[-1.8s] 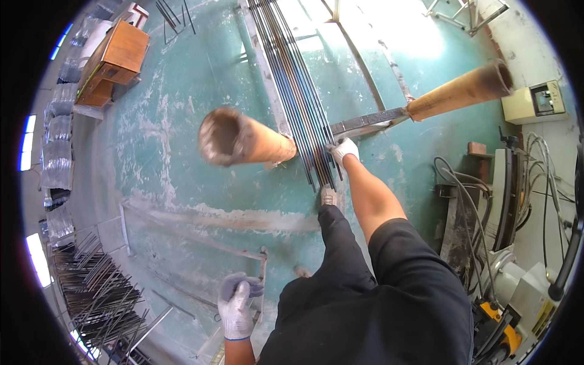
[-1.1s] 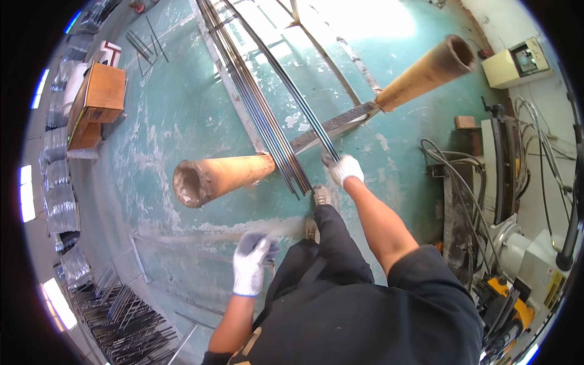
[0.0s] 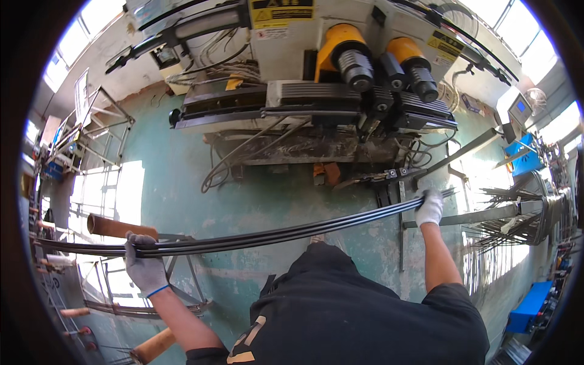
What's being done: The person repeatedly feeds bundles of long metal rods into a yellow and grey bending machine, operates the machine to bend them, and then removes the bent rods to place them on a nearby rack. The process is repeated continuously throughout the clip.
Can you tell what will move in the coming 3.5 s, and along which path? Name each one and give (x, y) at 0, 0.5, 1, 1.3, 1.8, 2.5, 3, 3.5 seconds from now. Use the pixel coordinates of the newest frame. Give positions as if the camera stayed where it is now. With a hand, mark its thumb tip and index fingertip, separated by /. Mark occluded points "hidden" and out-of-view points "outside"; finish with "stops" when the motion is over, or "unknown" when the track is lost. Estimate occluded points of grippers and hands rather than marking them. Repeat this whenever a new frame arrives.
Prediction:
bundle of long dark metal rods: (228, 243) (311, 138) (335, 105) (336, 99) (361, 104) (326, 116) (285, 112) (275, 125)
left hand: (132, 242)/(134, 235) (153, 124)/(162, 110) (189, 105)/(199, 107) (220, 97)/(231, 96) (203, 95)/(211, 93) (238, 91)/(248, 89) (178, 108)/(186, 103) (126, 127)/(128, 123)
right hand: (420, 204)/(425, 196) (411, 140)/(409, 137) (406, 104)/(400, 98) (397, 103)/(390, 99) (397, 103)/(388, 102) (385, 146)/(385, 143) (369, 164)/(366, 167) (332, 186)/(330, 193)

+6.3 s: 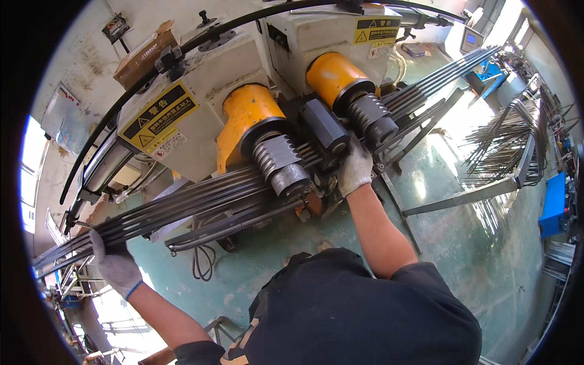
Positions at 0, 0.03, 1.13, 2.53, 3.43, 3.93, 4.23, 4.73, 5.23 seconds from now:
bundle of long dark metal rods: (310, 157) (312, 156) (334, 152) (334, 152) (336, 155) (345, 155) (339, 177) outside outside
left hand: (93, 234)/(104, 220) (88, 229)/(98, 215) (188, 27)/(195, 8) (156, 23)/outside (184, 43)/(173, 32) (213, 28)/(184, 18) (162, 76)/(154, 64) outside outside
right hand: (351, 133)/(345, 131) (351, 133)/(346, 130) (340, 129)/(340, 120) (341, 125)/(341, 118) (339, 141)/(334, 133) (336, 142)/(332, 129) (335, 142)/(329, 132) (354, 197)/(342, 196) (308, 364)/(300, 361)

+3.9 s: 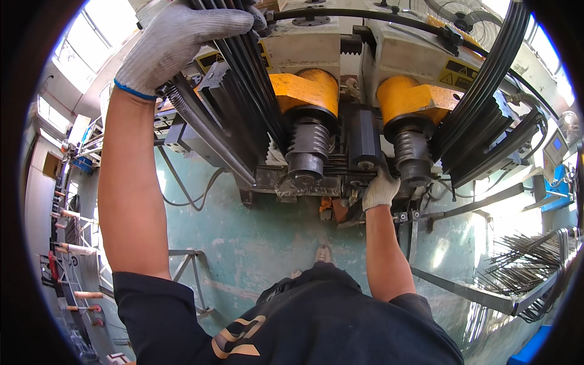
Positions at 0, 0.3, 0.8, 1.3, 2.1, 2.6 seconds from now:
bundle of long dark metal rods: (339, 164) (328, 182) outside outside hidden hidden
left hand: (262, 13)/outside (223, 34)/(226, 21) (141, 363)/(131, 338) outside unknown
right hand: (377, 163)/(381, 150) (377, 163)/(377, 151) (359, 219)/(352, 212) (218, 322)/(216, 315) unknown

